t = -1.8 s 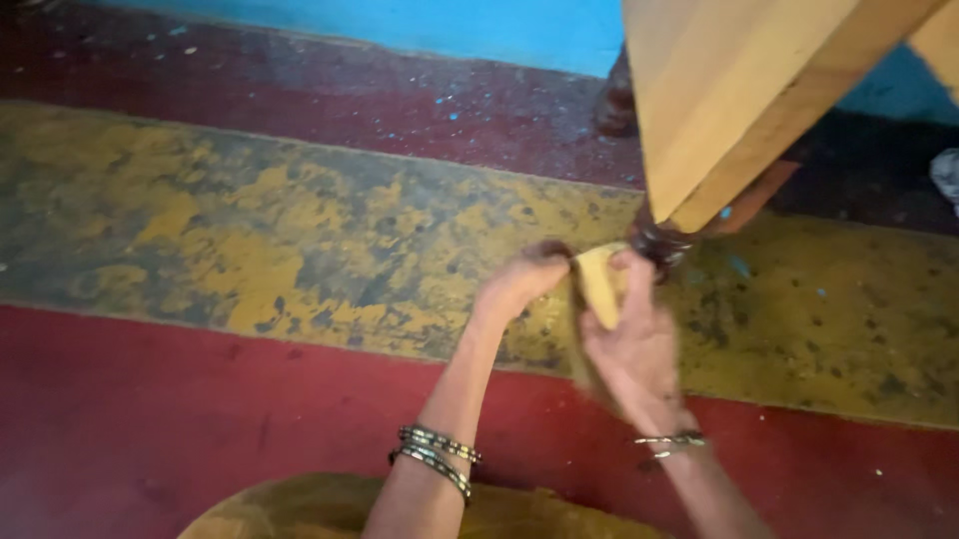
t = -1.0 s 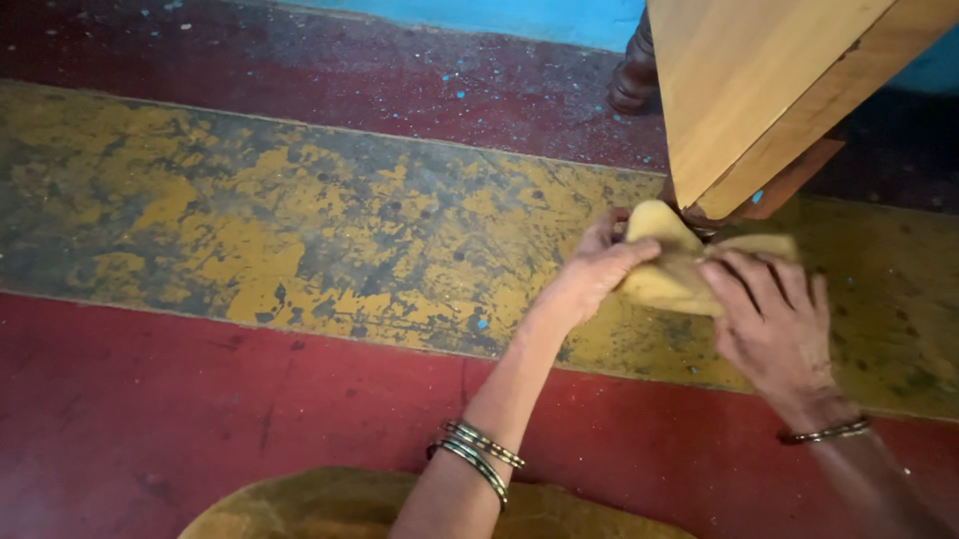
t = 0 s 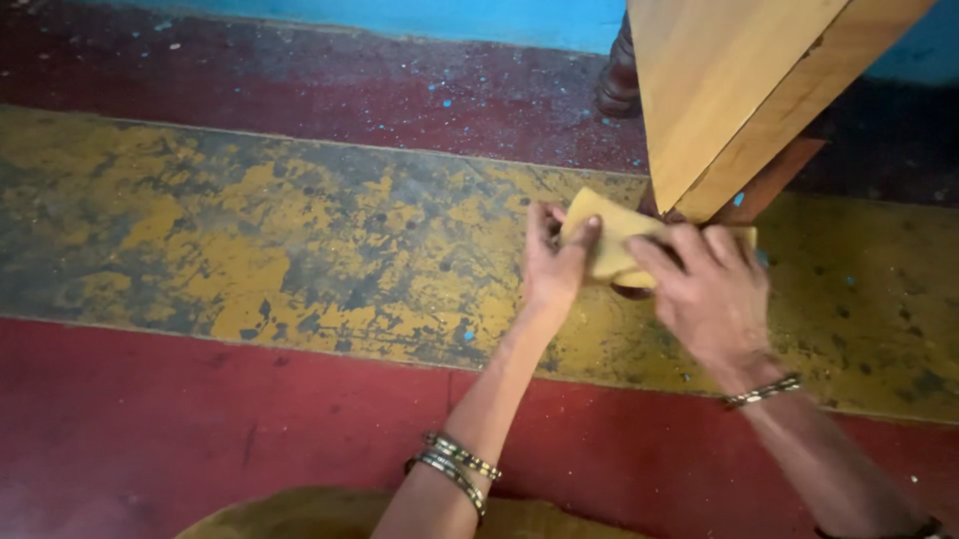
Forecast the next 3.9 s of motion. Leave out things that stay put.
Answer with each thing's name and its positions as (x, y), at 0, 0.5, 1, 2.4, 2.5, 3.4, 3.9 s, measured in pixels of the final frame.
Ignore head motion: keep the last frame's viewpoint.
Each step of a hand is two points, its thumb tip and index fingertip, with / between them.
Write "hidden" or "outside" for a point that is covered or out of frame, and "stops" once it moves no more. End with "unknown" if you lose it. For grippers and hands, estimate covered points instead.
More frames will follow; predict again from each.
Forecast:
yellow cloth: (637, 246) (652, 254) (717, 299) (619, 325) (606, 305) (705, 287) (753, 322)
left hand: (597, 220)/(570, 215) (626, 241)/(605, 226) (652, 246)/(640, 241) (656, 274)/(612, 236) (617, 265)/(589, 235) (650, 296)/(620, 275) (719, 317)/(704, 288)
right hand: (666, 270)/(641, 247) (685, 291)/(660, 244) (768, 367)/(758, 288) (633, 390)/(626, 304) (624, 374)/(605, 283) (708, 344)/(674, 309) (799, 368)/(761, 295)

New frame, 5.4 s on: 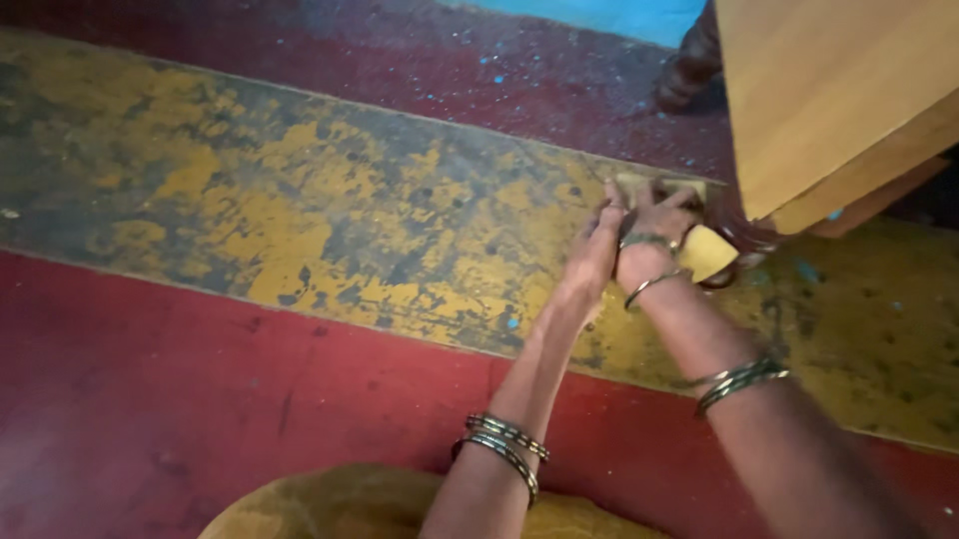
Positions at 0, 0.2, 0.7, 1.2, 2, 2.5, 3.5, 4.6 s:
yellow cloth: (697, 243) (708, 239) (707, 252) (690, 247) (734, 282) (772, 290) (705, 234) (764, 313)
left hand: (613, 195)/(611, 199) (629, 211)/(628, 208) (635, 221)/(643, 225) (675, 250)/(641, 225) (700, 286)/(694, 289) (636, 194)/(651, 193) (679, 233)/(645, 200) (727, 276)/(707, 261)
right hand: (610, 218)/(635, 183) (628, 237)/(646, 185) (634, 249)/(653, 226) (642, 267)/(640, 241) (724, 336)/(679, 291) (736, 336)/(689, 277) (634, 259)/(631, 208) (726, 339)/(689, 296)

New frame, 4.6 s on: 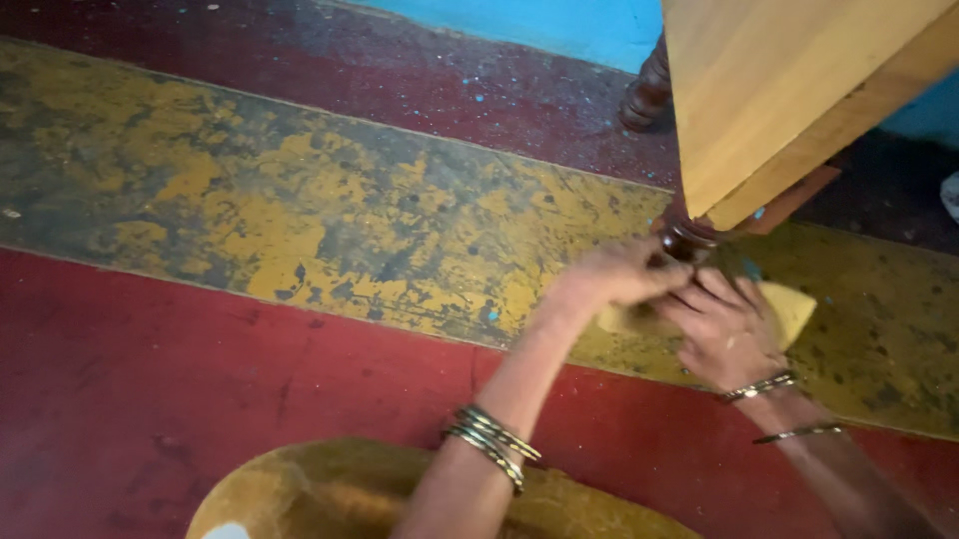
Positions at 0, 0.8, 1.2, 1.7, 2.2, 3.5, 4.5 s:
yellow cloth: (719, 310) (705, 275) (807, 328) (685, 330) (680, 295) outside outside
left hand: (686, 276)/(670, 264) (678, 278)/(669, 253) (655, 272)/(661, 269) (668, 239)/(665, 197) (651, 236)/(647, 210) outside/(871, 22) outside
right hand: (688, 335)/(655, 296) (739, 292)/(716, 264) (794, 340)/(820, 305) (690, 289)/(718, 241) (626, 284)/(636, 249) (809, 174)/(823, 124) outside

